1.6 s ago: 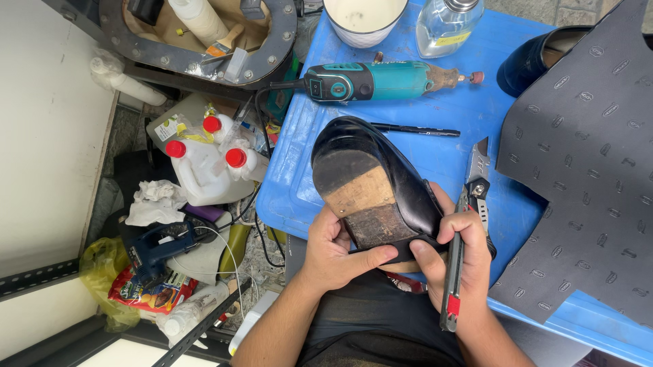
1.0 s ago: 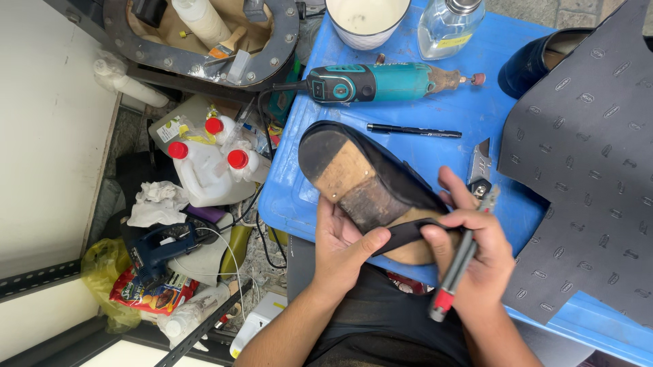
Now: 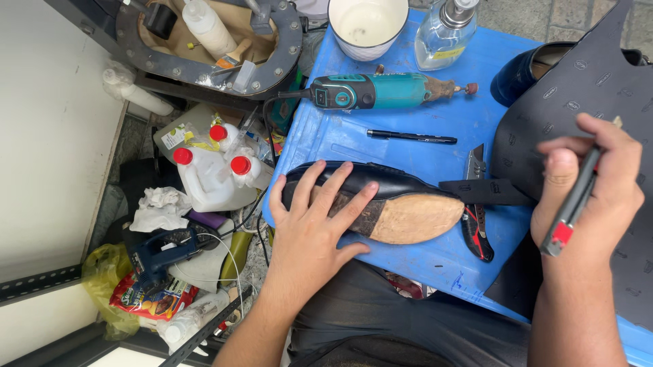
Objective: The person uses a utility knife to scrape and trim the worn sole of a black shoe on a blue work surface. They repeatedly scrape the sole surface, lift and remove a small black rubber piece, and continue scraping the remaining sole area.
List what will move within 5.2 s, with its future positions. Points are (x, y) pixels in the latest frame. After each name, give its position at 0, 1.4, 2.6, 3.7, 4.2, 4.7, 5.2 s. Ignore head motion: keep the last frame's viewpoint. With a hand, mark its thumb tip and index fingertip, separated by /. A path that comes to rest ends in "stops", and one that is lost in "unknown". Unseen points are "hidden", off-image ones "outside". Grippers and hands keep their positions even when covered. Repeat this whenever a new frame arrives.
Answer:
black shoe with worn tan sole: (372, 203) (388, 189) (385, 186) (386, 189) stops
slim grey and red utility knife: (578, 196) (438, 250) (423, 251) (463, 255) (452, 233) (433, 226) (431, 222)
left hand: (365, 253)/(372, 190) (383, 233)/(381, 172) (383, 232)/(381, 173) (378, 234)/(379, 170) (376, 237)/(380, 173) (377, 236)/(381, 177) (376, 237)/(381, 179)
right hand: (563, 150)/(580, 138) (408, 217)/(425, 204) (396, 216)/(411, 213) (428, 226)/(436, 217) (449, 219)/(452, 185) (412, 215)/(414, 198) (408, 215)/(411, 200)

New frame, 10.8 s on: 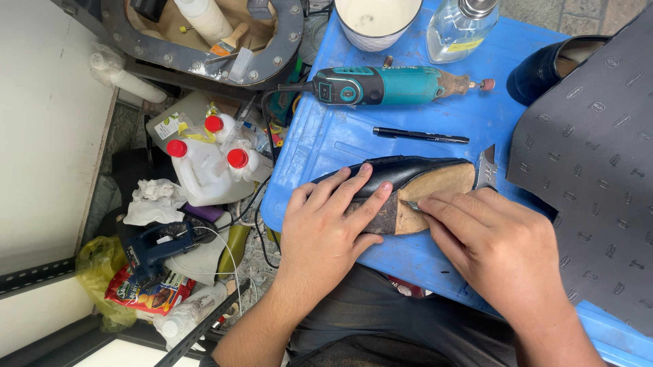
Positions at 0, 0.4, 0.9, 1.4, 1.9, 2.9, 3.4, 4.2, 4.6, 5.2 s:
black shoe with worn tan sole: (392, 196) (392, 196) (390, 197) (391, 196) (391, 196) (393, 196) (388, 196) (385, 197) (379, 191) (377, 191)
slim grey and red utility knife: (442, 222) (442, 220) (440, 225) (439, 224) (442, 224) (444, 224) (510, 246) (537, 257) (452, 226) (482, 244)
small black rubber piece: (474, 207) (474, 207) (474, 207) (474, 207) (474, 207) (474, 207) (474, 207) (498, 230) (414, 202) (433, 234)
right hand: (432, 218)/(428, 203) (431, 217)/(427, 200) (428, 220)/(424, 201) (426, 217)/(423, 202) (424, 216)/(412, 193) (422, 215)/(413, 190) (481, 243)/(491, 223) (497, 247)/(513, 237) (417, 220)/(435, 192) (456, 252)/(441, 232)

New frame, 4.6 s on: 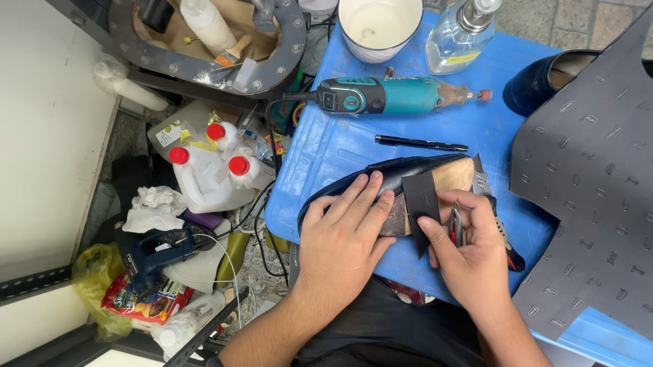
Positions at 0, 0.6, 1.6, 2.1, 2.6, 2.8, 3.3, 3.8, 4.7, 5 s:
black shoe with worn tan sole: (387, 197) (386, 196) (387, 206) (387, 205) (384, 205) (384, 204) (382, 204) (386, 203) (405, 197) (405, 196)
slim grey and red utility knife: (457, 230) (487, 248) (473, 216) (472, 212) (472, 190) (470, 189) (464, 194) (473, 203) (491, 221) (483, 216)
small black rubber piece: (422, 207) (444, 240) (424, 210) (424, 207) (421, 200) (420, 199) (418, 197) (424, 203) (445, 223) (442, 217)
left hand: (391, 241)/(387, 192) (387, 242)/(385, 188) (422, 234)/(392, 212) (420, 227)/(392, 213) (422, 226)/(391, 211) (421, 226)/(391, 210) (419, 225)/(390, 206) (416, 233)/(392, 205) (397, 239)/(401, 188) (399, 241)/(402, 187)
right hand: (423, 225)/(440, 197) (462, 256)/(447, 237) (423, 208)/(431, 184) (417, 208)/(428, 183) (417, 202)/(438, 173) (414, 202)/(431, 166) (412, 200)/(430, 169) (418, 201)/(447, 178) (439, 217)/(460, 192) (437, 207)/(464, 187)

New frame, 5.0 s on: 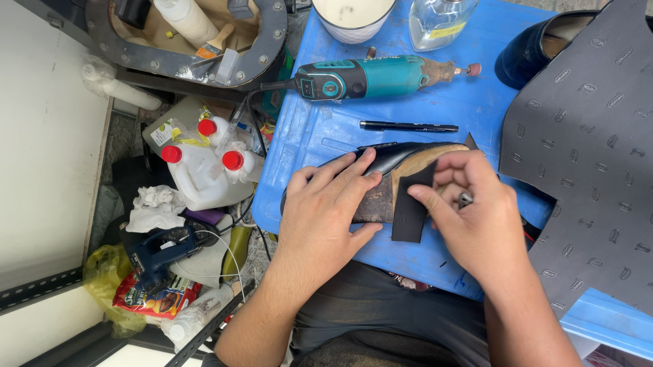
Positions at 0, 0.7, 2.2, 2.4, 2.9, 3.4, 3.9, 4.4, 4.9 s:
black shoe with worn tan sole: (380, 185) (384, 170) (385, 165) (386, 164) (384, 164) (382, 164) (385, 169) stops
slim grey and red utility knife: (464, 200) (536, 226) (439, 234) (416, 238) (410, 241) (405, 224) (423, 256) stops
small black rubber piece: (411, 205) (441, 207) stops
black pen: (409, 126) (409, 126) (409, 126) (409, 126) (409, 126) (374, 115) (371, 123) stops
left hand: (377, 230)/(375, 175) (380, 225)/(363, 156) (388, 216)/(369, 147) (386, 215)/(369, 146) (386, 217)/(368, 147) (379, 219)/(364, 147) (381, 225)/(370, 149) (384, 225)/(374, 150) (385, 224)/(377, 151)
right hand: (416, 193)/(444, 170) (495, 198)/(519, 189) (427, 234)/(435, 198) (400, 237)/(409, 211) (397, 238)/(407, 210) (397, 230)/(406, 210) (420, 234)/(399, 219) (414, 233)/(392, 220) (413, 229)/(390, 218)

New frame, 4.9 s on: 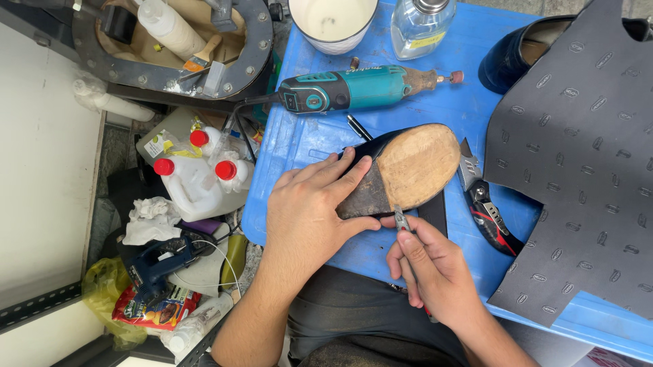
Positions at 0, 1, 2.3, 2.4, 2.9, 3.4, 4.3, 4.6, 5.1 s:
slim grey and red utility knife: (414, 260) (409, 262) (408, 264) (410, 264) (408, 264) (410, 264) (408, 266) (413, 274) (430, 239)
right hand: (406, 234)/(384, 223) (401, 235)/(380, 223) (400, 235)/(378, 226) (401, 235)/(379, 225) (400, 234)/(379, 225) (400, 234)/(378, 225) (393, 218)/(389, 250) (394, 215)/(395, 256) (425, 225)/(420, 238)

